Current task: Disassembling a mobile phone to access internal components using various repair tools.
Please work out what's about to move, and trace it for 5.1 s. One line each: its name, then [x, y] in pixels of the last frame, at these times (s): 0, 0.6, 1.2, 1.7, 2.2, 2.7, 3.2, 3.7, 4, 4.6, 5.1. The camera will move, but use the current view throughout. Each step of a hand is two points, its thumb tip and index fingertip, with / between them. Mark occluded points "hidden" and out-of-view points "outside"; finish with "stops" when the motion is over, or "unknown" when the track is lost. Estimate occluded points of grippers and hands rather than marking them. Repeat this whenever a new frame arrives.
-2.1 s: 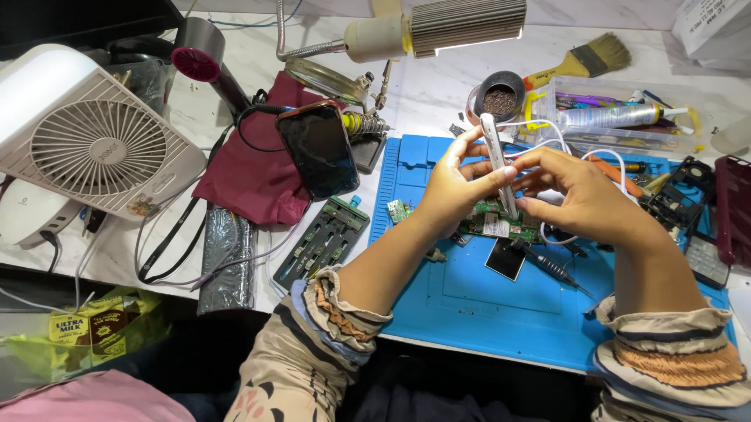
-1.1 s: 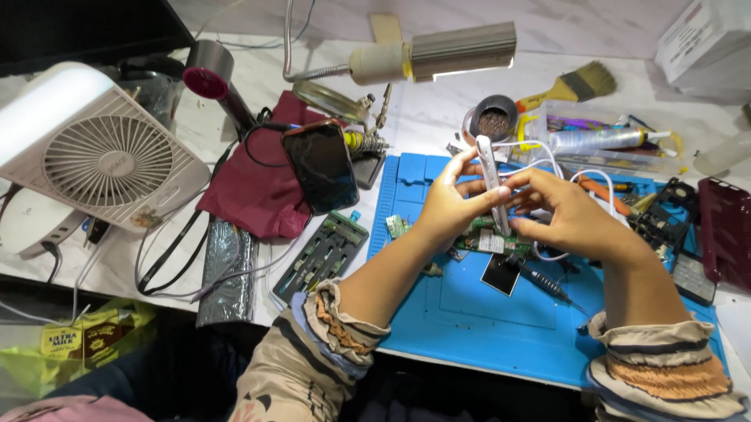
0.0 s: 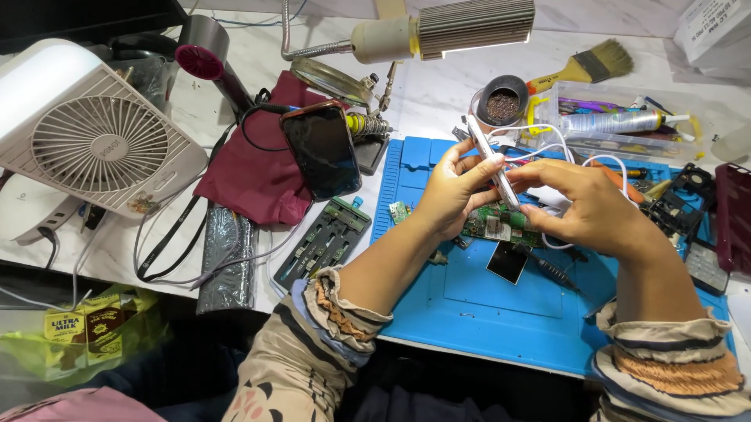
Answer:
white keypad phone: [493, 164] [487, 164] [501, 167] [501, 167] [490, 158] [457, 145] [475, 156] [534, 187] [516, 192] [525, 188] [525, 195]
left hand: [498, 160]/[487, 139] [491, 157]/[479, 145] [517, 185]/[489, 131] [518, 187]/[493, 129] [508, 174]/[474, 121] [468, 146]/[447, 119] [495, 164]/[467, 131] [519, 189]/[524, 161] [434, 150]/[428, 132] [343, 121]/[326, 96] [345, 139]/[307, 106]
right hand: [521, 213]/[506, 179] [524, 205]/[503, 174] [519, 216]/[506, 181] [516, 211]/[503, 182] [518, 197]/[506, 179] [564, 192]/[552, 189] [539, 198]/[532, 175] [529, 181]/[521, 153] [530, 180]/[528, 150] [539, 176]/[537, 151] [537, 179]/[538, 150]

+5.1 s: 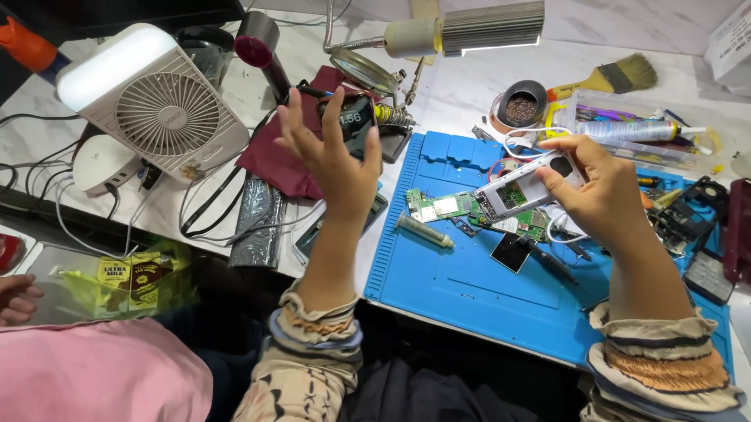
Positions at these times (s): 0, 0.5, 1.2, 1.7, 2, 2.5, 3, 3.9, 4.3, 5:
left hand: [369, 125]/[340, 92] [360, 181]/[324, 111] [367, 172]/[349, 105] [329, 157]/[348, 149] [330, 176]/[351, 165] [324, 196]/[365, 179] [317, 179]/[333, 153] [352, 187]/[351, 160] [361, 186]/[360, 161] [400, 189]/[390, 150]

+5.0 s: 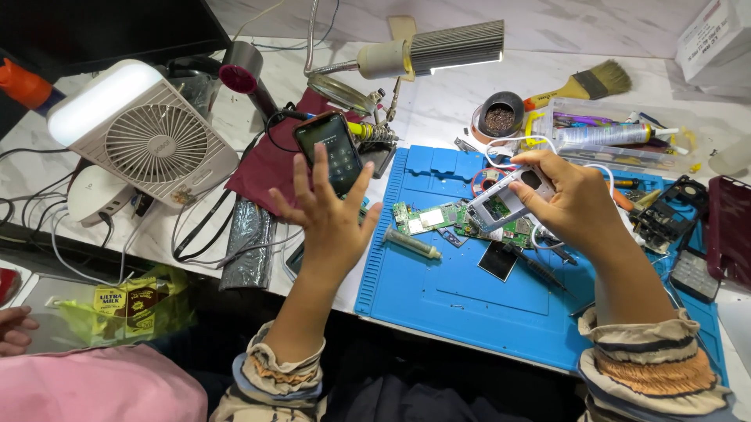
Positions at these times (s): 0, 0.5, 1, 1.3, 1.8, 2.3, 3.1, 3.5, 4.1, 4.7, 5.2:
white keypad phone: [508, 199] [532, 199] [520, 205] [522, 206] [533, 192] [469, 173] [463, 172] [468, 167] [466, 165] [457, 165] [455, 168]
left hand: [383, 204]/[371, 167] [492, 221]/[493, 221] [359, 208]/[349, 174] [365, 205]/[351, 172] [547, 230]/[547, 161] [462, 163]/[474, 133] [458, 158]/[467, 146] [464, 152]/[488, 146] [459, 152]/[483, 143] [456, 151]/[475, 146] [456, 152]/[468, 146]
right hand: [514, 190]/[515, 166] [537, 178]/[534, 158] [527, 183]/[527, 164] [530, 182]/[529, 162] [539, 172]/[550, 146] [488, 205]/[489, 197] [479, 226]/[467, 199] [470, 225]/[464, 200] [471, 221]/[466, 204] [567, 287]/[549, 304] [538, 211]/[535, 215]

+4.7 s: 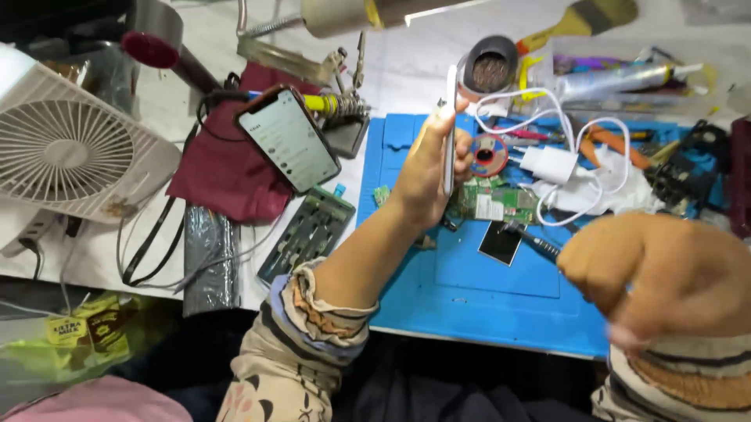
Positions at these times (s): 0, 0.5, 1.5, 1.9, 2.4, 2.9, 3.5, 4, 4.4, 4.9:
white keypad phone: [449, 131] [447, 136] [444, 136] [454, 147] [456, 146] [456, 142] [454, 140] [445, 136] [452, 139] [452, 140]
left hand: [449, 114]/[469, 104] [448, 116]/[461, 104] [445, 119]/[457, 111] [454, 123]/[469, 109] [464, 127]/[467, 123] [463, 128]/[466, 115] [461, 129]/[462, 116] [449, 123]/[453, 115] [460, 124]/[459, 112] [461, 128]/[456, 110]
right hand: [637, 313]/[606, 332] [549, 176]/[545, 181] [589, 179]/[567, 144] [655, 388]/[625, 337] [611, 243]/[613, 109] [570, 220]/[552, 115] [575, 176]/[569, 136] [357, 413]/[399, 402] outside/[388, 409] [430, 330]/[436, 325]

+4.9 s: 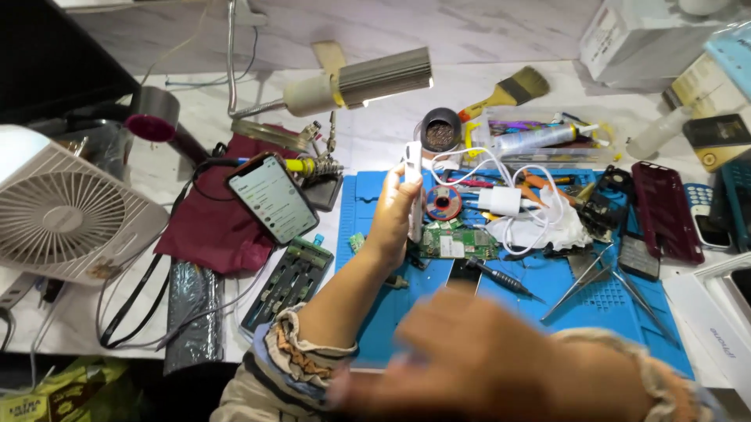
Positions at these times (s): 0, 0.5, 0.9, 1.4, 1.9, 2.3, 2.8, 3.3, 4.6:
white keypad phone: [414, 191] [403, 193] [408, 196] [417, 200] [416, 203] [432, 197] [439, 193] [435, 191] [392, 188]
white charger with cable: [500, 200] [500, 200] [500, 200] [500, 200] [498, 204] [498, 202] [514, 225] [493, 252] [497, 257]
dark precision screwdriver: [503, 279] [503, 279] [503, 279] [503, 279] [503, 279] [503, 279] [503, 279] [503, 279] [488, 313]
left hand: [419, 181]/[416, 167] [381, 173]/[420, 166] [390, 176]/[425, 167] [400, 182]/[435, 175] [406, 181]/[432, 173] [432, 196]/[426, 174] [434, 196]/[423, 171] [427, 199]/[417, 169] [375, 173]/[406, 164]
right hand: [402, 347]/[407, 343] [536, 192]/[534, 175] [520, 196]/[520, 150] [488, 211]/[507, 202] [517, 227]/[512, 200] [514, 222]/[507, 189] [536, 238]/[517, 213] [492, 242]/[498, 233] [503, 329]/[490, 313]

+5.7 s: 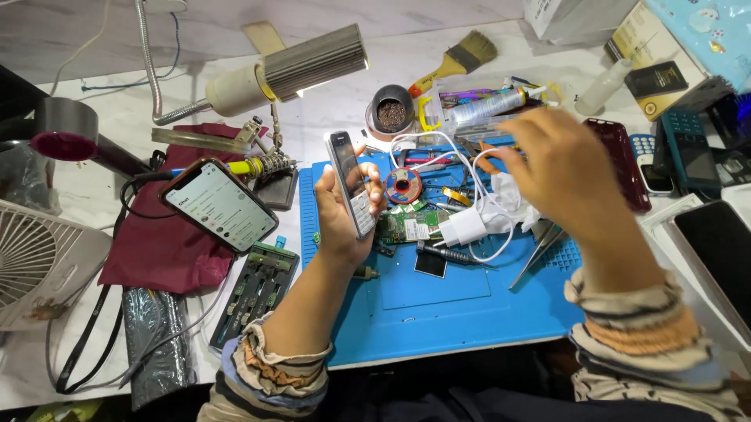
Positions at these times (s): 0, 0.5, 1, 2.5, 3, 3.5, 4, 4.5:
white keypad phone: [351, 184] [350, 183] [353, 187] [360, 186] [356, 186] [364, 196] stops
orange-handled cutting pliers: [485, 158] [485, 158] [485, 158] [427, 215] [438, 212] [522, 284] [501, 254] [459, 278]
left hand: [327, 167]/[365, 147] [320, 162]/[369, 162] [330, 168]/[362, 146] [334, 159]/[371, 146] [330, 160]/[358, 154] [339, 166]/[369, 161] stops
right hand: [502, 149]/[502, 129] [474, 181]/[452, 182] [498, 142]/[493, 131] [454, 207]/[420, 211] [448, 235]/[421, 212] [496, 280]/[490, 256] [487, 271]/[496, 218] [455, 280]/[452, 238]

